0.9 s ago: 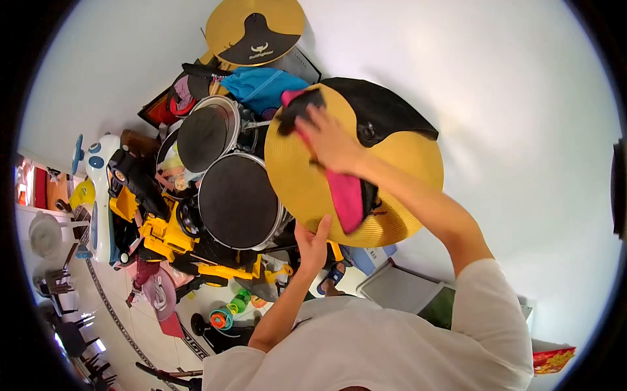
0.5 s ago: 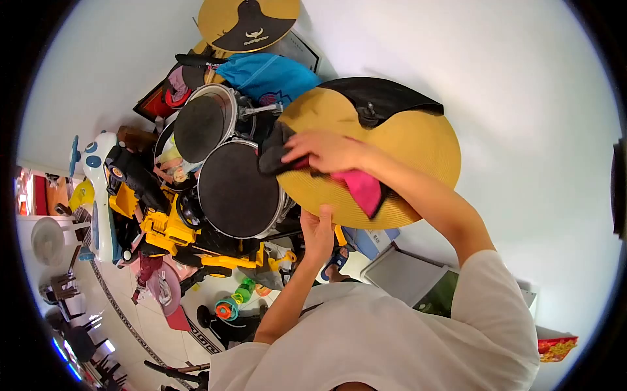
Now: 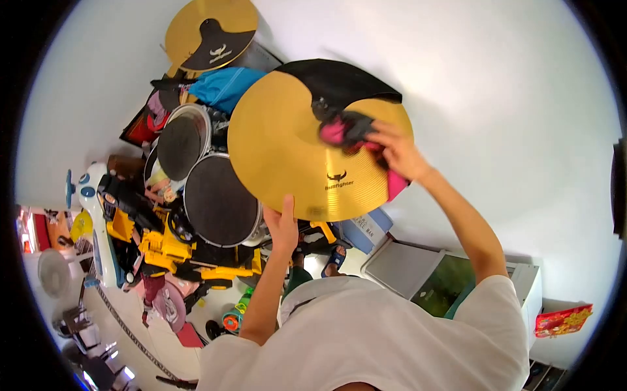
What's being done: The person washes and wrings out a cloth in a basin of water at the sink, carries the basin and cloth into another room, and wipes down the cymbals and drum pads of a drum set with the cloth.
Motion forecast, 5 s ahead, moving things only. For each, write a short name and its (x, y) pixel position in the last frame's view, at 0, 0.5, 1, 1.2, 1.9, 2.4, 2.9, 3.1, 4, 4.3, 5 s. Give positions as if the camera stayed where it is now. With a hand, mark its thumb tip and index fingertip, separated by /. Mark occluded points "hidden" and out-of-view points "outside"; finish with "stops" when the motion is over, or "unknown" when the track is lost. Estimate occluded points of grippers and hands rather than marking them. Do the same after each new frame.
pink and black cloth: (361, 142) (351, 213) (254, 265) (243, 265) (231, 189) (190, 208) (238, 201) (191, 195) (235, 231) (187, 229) (174, 155)
large gold cymbal with black mute: (320, 140) (309, 152) (310, 158) (310, 158) (299, 156) (304, 151) (302, 151) (303, 152) (303, 151) (303, 150) (300, 140)
left hand: (289, 195)/(285, 186) (266, 198)/(267, 180) (242, 270)/(266, 262) (227, 263)/(243, 247) (242, 203)/(242, 185) (192, 215)/(185, 199) (250, 222)/(248, 201) (203, 208)/(198, 196) (239, 255)/(245, 241) (190, 235)/(179, 224) (186, 142)/(180, 136)
right hand: (391, 150)/(371, 136) (379, 241)/(358, 227) (252, 276)/(243, 261) (255, 274)/(241, 262) (320, 211)/(312, 187) (334, 203)/(314, 187) stops

